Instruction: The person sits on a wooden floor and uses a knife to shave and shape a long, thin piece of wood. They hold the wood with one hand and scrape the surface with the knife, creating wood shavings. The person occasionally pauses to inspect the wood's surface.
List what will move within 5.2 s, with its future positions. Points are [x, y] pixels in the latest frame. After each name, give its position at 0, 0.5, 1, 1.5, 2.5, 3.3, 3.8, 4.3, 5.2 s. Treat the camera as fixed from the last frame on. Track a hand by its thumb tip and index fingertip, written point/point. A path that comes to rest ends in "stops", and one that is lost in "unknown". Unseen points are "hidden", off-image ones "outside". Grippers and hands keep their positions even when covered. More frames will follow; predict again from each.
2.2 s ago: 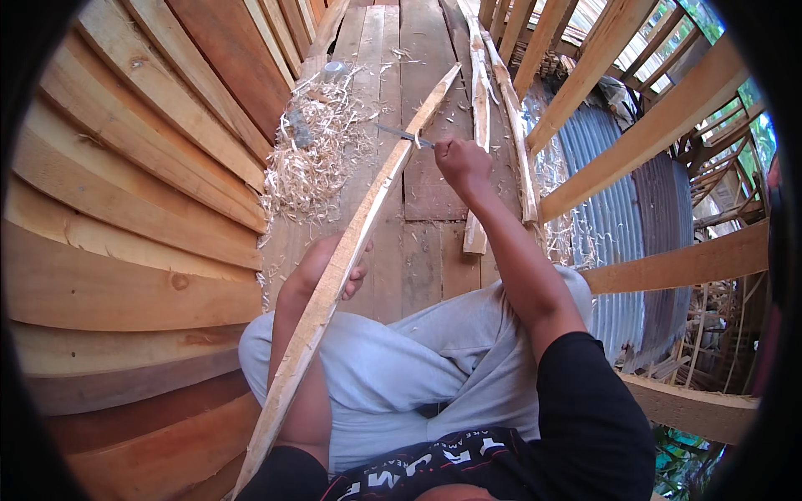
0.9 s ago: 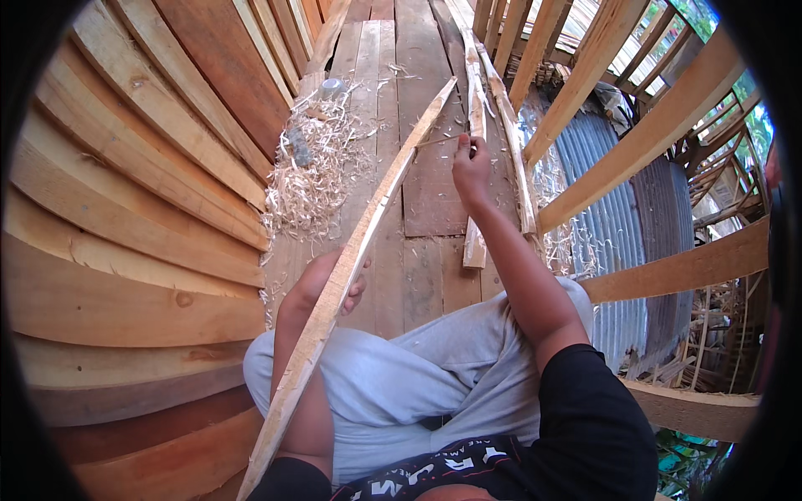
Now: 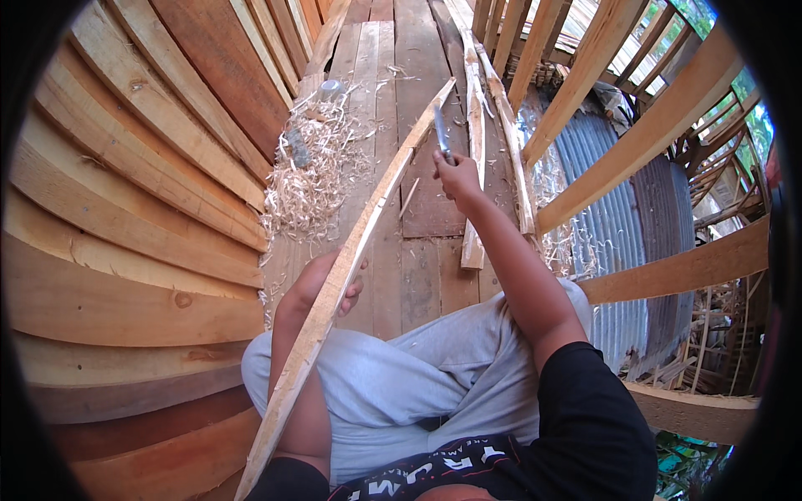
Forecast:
knife with dark handle: [442, 138] [391, 183] [361, 235] [372, 208] [369, 229] [364, 229] [354, 247] [357, 214] [368, 209]
left hand: [350, 248]/[366, 265] [351, 246]/[365, 263] [347, 241]/[363, 265] [330, 221]/[370, 257] [317, 222]/[369, 268] [346, 237]/[370, 264] [349, 241]/[367, 267] stops
right hand: [440, 152]/[439, 165] [410, 195]/[417, 203] [387, 223]/[403, 235] [396, 213]/[411, 226] [390, 218]/[409, 241] [389, 237]/[399, 235] [389, 217]/[409, 239] [391, 211]/[410, 234] [400, 192]/[413, 208]

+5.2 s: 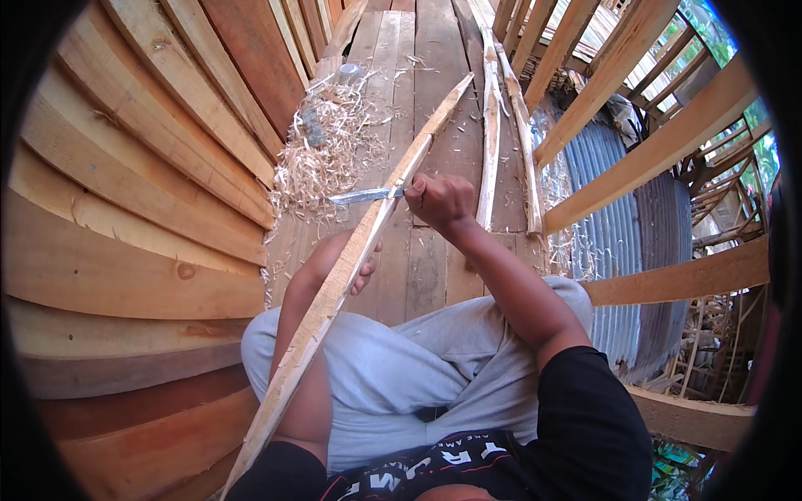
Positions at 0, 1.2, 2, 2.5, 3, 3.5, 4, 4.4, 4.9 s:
knife with dark handle: [382, 193] [414, 161] [405, 173] [398, 182] [373, 216] [386, 188] [382, 184] [416, 169] [419, 172]
right hand: [416, 178]/[427, 195] [435, 168]/[434, 186] [494, 122]/[483, 146] [415, 198]/[435, 211] [412, 185]/[427, 211] [407, 182]/[427, 208] [398, 189]/[420, 213] [416, 179]/[421, 186] [441, 172]/[455, 197]

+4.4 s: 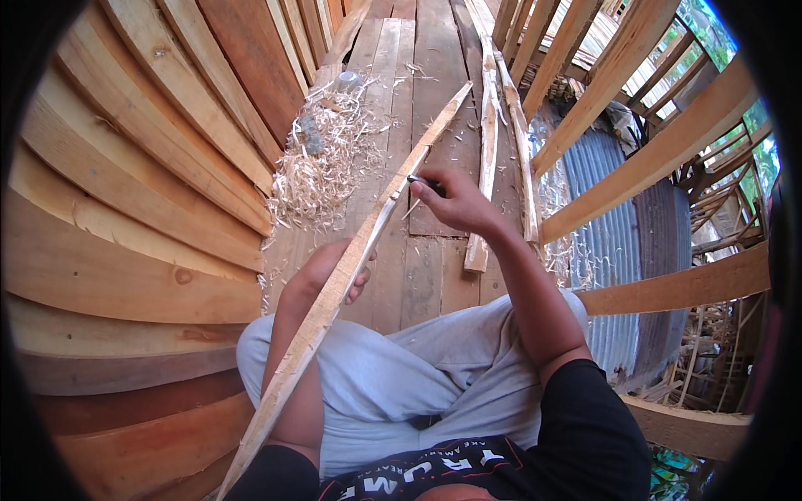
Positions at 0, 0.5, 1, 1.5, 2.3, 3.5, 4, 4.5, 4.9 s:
right hand: [411, 189]/[417, 196] [436, 182]/[450, 207] [436, 200]/[449, 210] [436, 170]/[443, 194] [446, 182]/[453, 172] [448, 212]/[458, 214] [441, 212]/[449, 212] [420, 206]/[428, 205] [414, 206]/[422, 205]

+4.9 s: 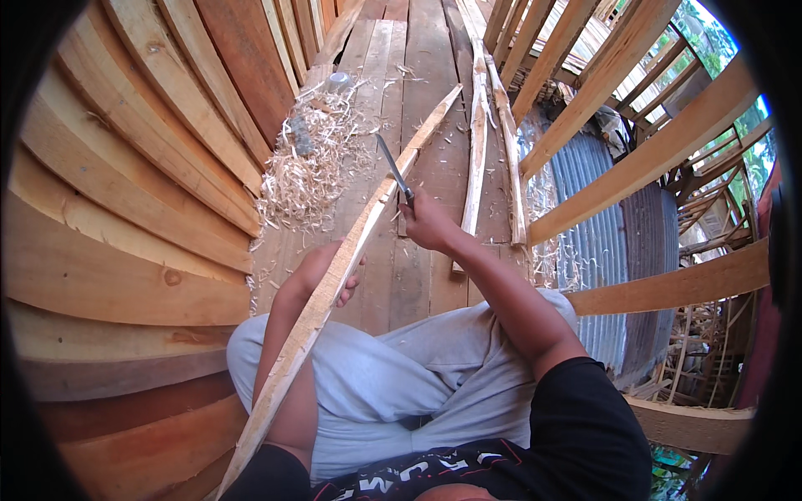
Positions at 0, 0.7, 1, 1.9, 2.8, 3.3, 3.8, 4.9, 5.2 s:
long tapered wooden stick: [346, 254] [342, 255] [341, 255] [332, 271] [337, 269] [338, 265] [343, 257] stops
knife with dark handle: [397, 175] [393, 179] [390, 187] [335, 258] [356, 222] [369, 208] [373, 196] stops
right hand: [402, 208]/[410, 206] [417, 196]/[424, 195] [410, 210]/[419, 202] [367, 238]/[385, 264] [393, 207]/[406, 235] [388, 209]/[406, 233] [397, 194]/[410, 218] [398, 184]/[411, 210] [394, 185]/[406, 216]

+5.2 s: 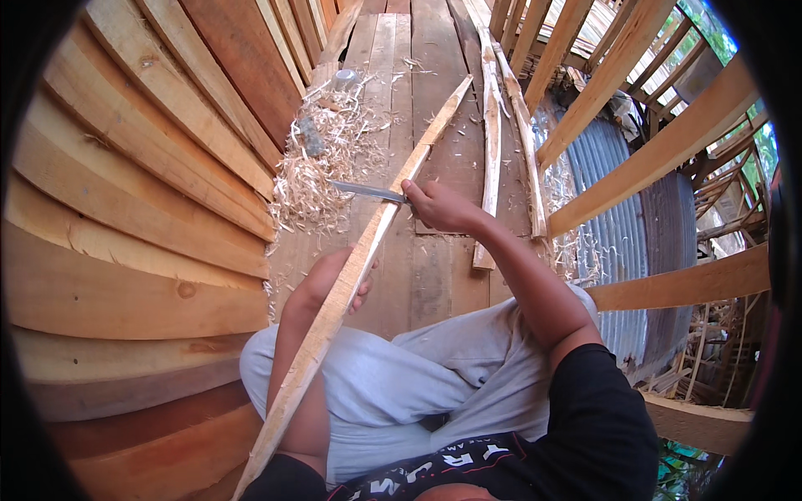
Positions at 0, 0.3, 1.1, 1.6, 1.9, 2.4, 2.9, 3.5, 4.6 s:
knife with dark handle: [385, 194] [383, 199] [429, 153] [386, 195] [385, 190] [373, 200] [373, 194] [378, 202] [388, 195]
right hand: [410, 183]/[423, 214] [418, 180]/[425, 208] [447, 163]/[447, 186] [418, 186]/[422, 203] [417, 183]/[422, 208] [408, 192]/[414, 211] [408, 196]/[414, 218] [413, 188]/[422, 213] [422, 175]/[429, 199]

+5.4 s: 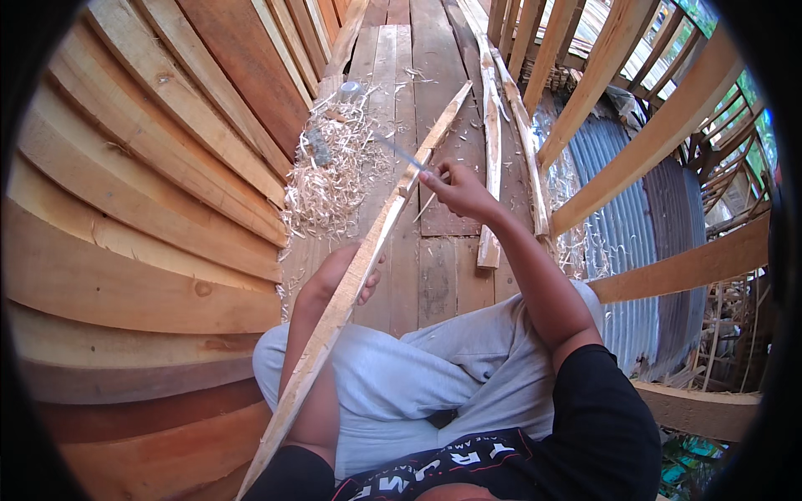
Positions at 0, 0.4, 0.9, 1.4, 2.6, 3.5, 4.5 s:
knife with dark handle: [415, 163] [405, 182] [399, 173] [465, 143] [471, 163] [410, 189] [415, 191]
left hand: [369, 238]/[383, 260] [373, 240]/[384, 259] [372, 238]/[383, 258] [372, 237]/[382, 258] [374, 237]/[387, 259] [366, 235]/[378, 266] [366, 245]/[375, 274]
right hand: [428, 168]/[443, 187] [420, 188]/[429, 202] [415, 182]/[437, 211] [467, 153]/[458, 177] [478, 154]/[466, 173] [438, 181]/[448, 202] [445, 171]/[458, 193]

